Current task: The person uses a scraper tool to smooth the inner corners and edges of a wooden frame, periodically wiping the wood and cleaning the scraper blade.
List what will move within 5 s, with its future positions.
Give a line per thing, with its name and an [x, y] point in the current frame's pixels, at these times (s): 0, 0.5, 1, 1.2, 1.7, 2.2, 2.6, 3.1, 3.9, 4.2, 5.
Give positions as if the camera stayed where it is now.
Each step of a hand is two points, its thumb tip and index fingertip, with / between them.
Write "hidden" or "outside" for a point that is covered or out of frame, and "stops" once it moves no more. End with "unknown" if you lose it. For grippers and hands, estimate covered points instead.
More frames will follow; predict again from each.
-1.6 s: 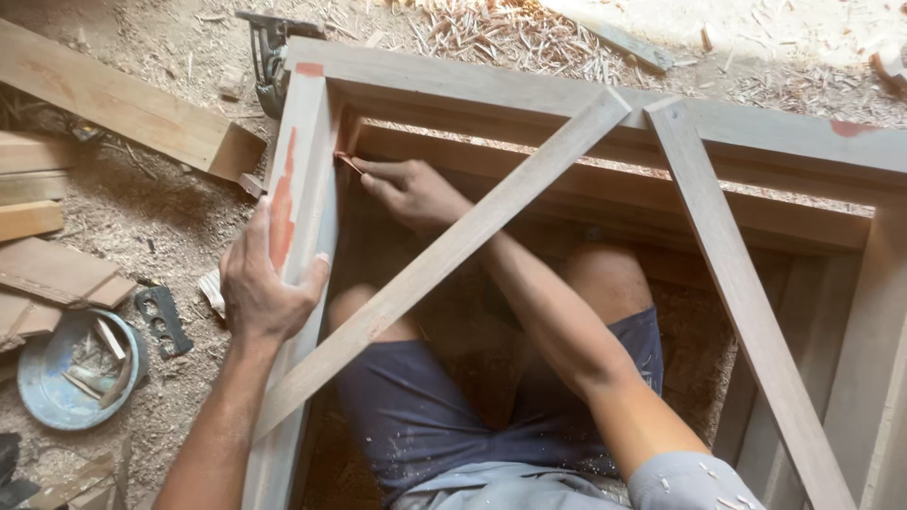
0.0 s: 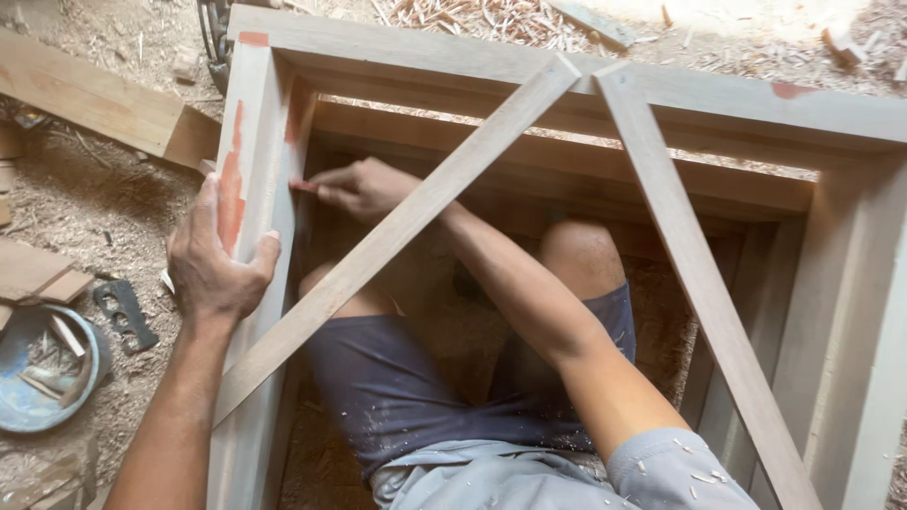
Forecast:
putty scraper with blue and black handle: [315, 188] [463, 252] [624, 333] [630, 350] [626, 355] [612, 376] [598, 384] [612, 315] [807, 198] [815, 198] [829, 194]
right hand: [323, 196]/[310, 186] [468, 265]/[455, 243] [649, 308]/[620, 317] [652, 320]/[618, 324] [683, 344]/[651, 318] [671, 362]/[671, 334] [654, 350]/[653, 341] [785, 395]/[783, 368] outside [897, 277]/outside [883, 285]/outside

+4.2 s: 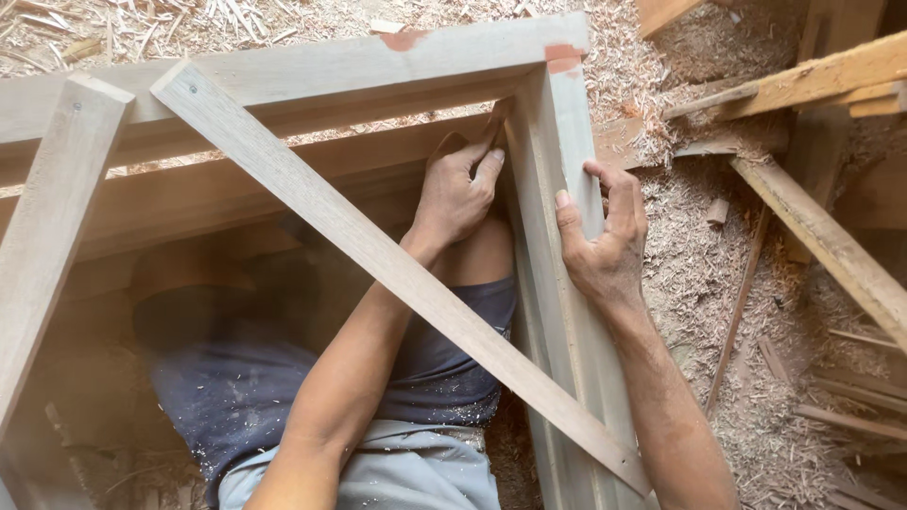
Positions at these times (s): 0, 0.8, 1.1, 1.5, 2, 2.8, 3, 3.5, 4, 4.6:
putty scraper with blue and black handle: [488, 139] [507, 124] [513, 146] [496, 113] [504, 149] [521, 149] [505, 101] [502, 119] [521, 140] [354, 325]
left hand: [501, 148]/[504, 146] [515, 145]/[518, 167] [516, 159]/[519, 143] [502, 123]/[518, 115] [507, 162]/[517, 142] [511, 161]/[525, 149] [512, 118]/[520, 112] [498, 143]/[505, 145] [516, 159]/[529, 140] [375, 297]/[380, 269]

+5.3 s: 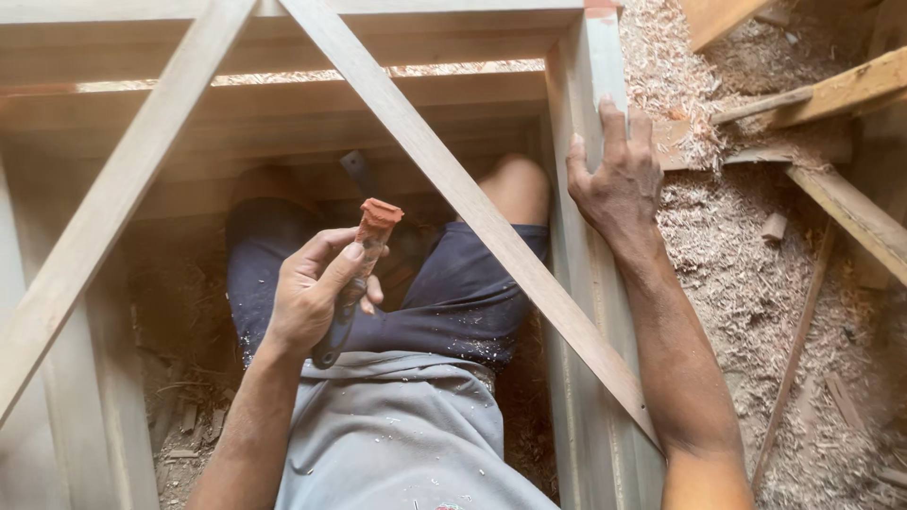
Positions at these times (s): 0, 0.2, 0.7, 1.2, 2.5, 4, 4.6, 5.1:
putty scraper with blue and black handle: [354, 279] [366, 203] [393, 135] [373, 213] [412, 82] [423, 80] [399, 71] [407, 72]
left hand: [353, 249]/[372, 233] [365, 220]/[366, 185] [400, 149]/[395, 111] [361, 186]/[377, 186] outside outside outside outside
right hand: [581, 144]/[605, 103] [586, 140]/[607, 114] [586, 135]/[607, 110] [587, 118]/[597, 118] [369, 76]/[405, 65] [409, 97]/[419, 96] [401, 76]/[391, 83] [415, 85]/[418, 85]

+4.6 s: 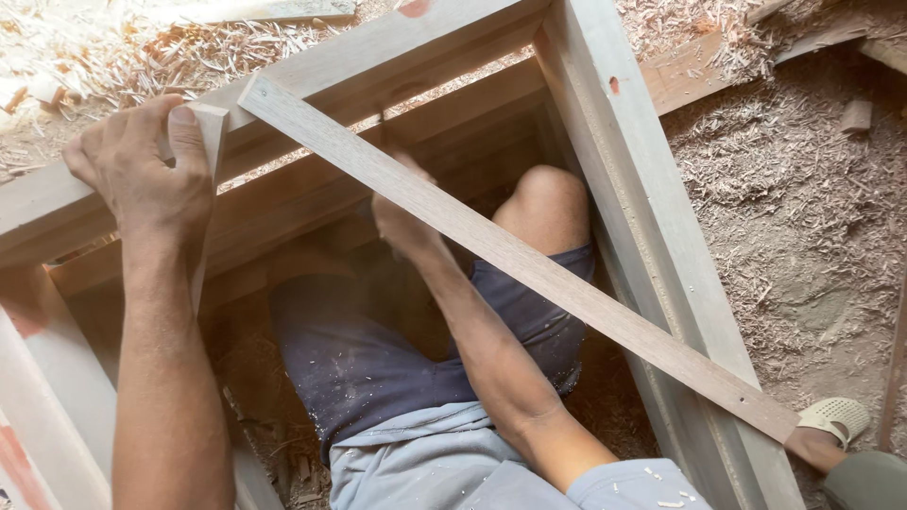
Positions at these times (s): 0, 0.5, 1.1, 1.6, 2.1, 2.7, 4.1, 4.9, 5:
putty scraper with blue and black handle: [387, 139] [394, 130] [401, 141] [338, 286] [356, 331] [389, 309] [443, 356] [487, 260] [500, 261]
left hand: [177, 114]/[182, 104] [175, 119]/[173, 110] [180, 119]/[174, 114] [159, 125]/[152, 120] [218, 171]/[154, 121] [197, 171]/[156, 145] [293, 241]/[272, 229] [427, 306]/[425, 293] [422, 308]/[421, 294]
right hand: [391, 146]/[384, 150] [408, 142]/[409, 135] [405, 142]/[395, 153] [354, 295]/[334, 274] [367, 328]/[345, 328] [397, 303]/[375, 275] [427, 375]/[428, 329] [454, 263]/[437, 234] [459, 262]/[450, 237]

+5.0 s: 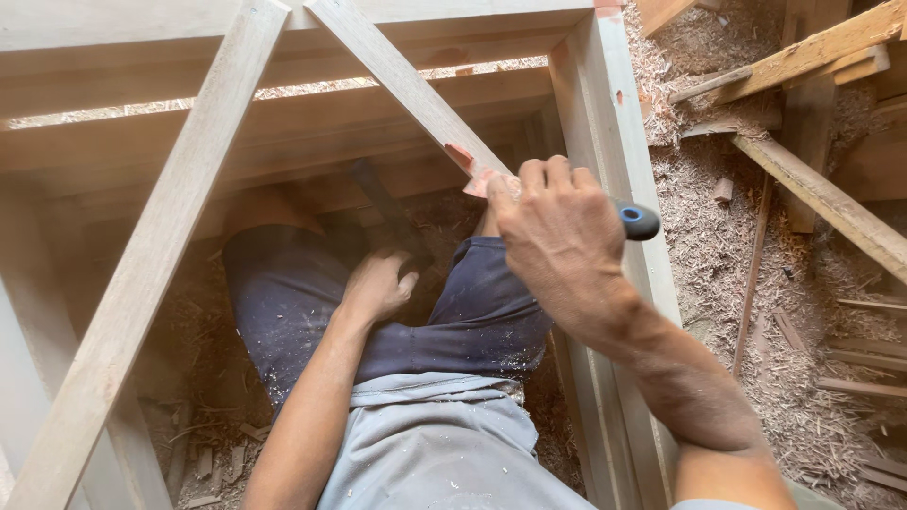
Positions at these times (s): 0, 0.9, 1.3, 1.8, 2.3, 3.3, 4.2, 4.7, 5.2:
putty scraper with blue and black handle: [560, 207] [480, 204] [516, 134] [549, 127] [536, 136] [573, 123] [560, 164] [550, 163] [546, 158]
left hand: [414, 275]/[411, 264] [484, 180]/[499, 187] [524, 111]/[530, 122] [557, 93]/[555, 90] [535, 107]/[544, 108] [571, 85]/[570, 84] [559, 143]/[568, 156] [547, 133]/[567, 139] [539, 129]/[557, 136]
right hand: [521, 203]/[514, 182] [692, 147]/[678, 153] [646, 101]/[637, 98] [646, 99]/[636, 95] [649, 102]/[642, 94] [653, 103]/[646, 93] [605, 109]/[608, 89] [604, 111]/[612, 98] [616, 107]/[624, 81]

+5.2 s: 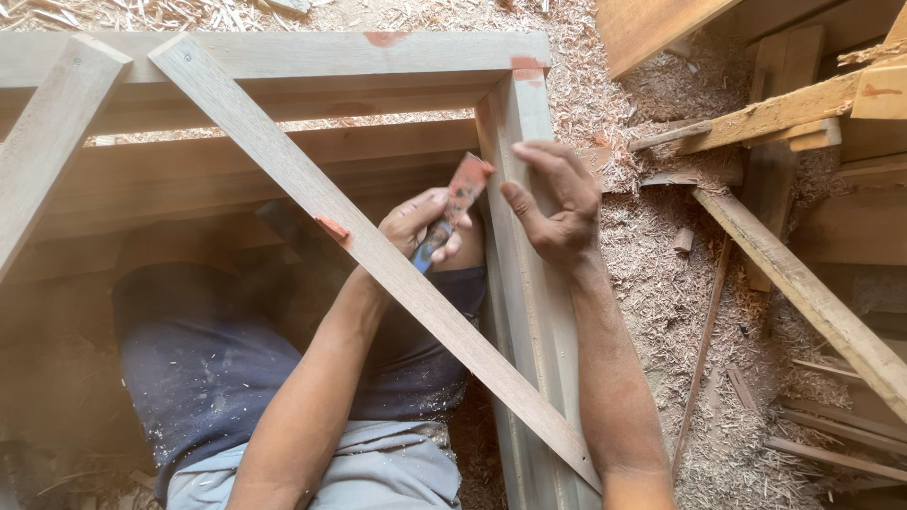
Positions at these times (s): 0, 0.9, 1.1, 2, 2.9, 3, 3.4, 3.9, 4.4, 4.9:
putty scraper with blue and black handle: [445, 224] [482, 162] [486, 145] [534, 161] [481, 178] [485, 177] [492, 172] [505, 119] [472, 197] [470, 179]
left hand: [436, 194]/[460, 199] [464, 124]/[476, 135] [468, 115]/[477, 128] [514, 126]/[510, 130] [471, 129]/[472, 135] [473, 127]/[474, 133] [480, 120]/[481, 129] [486, 84]/[477, 94] [469, 147]/[468, 147] [462, 131]/[462, 138]
right hand: [506, 184]/[516, 156] [518, 167]/[527, 143] [548, 155]/[536, 142] [542, 157]/[547, 140] [543, 161]/[545, 137] [541, 160]/[544, 138] [540, 157]/[542, 139] [555, 147]/[550, 136] [548, 148]/[547, 135] [543, 152]/[545, 139]

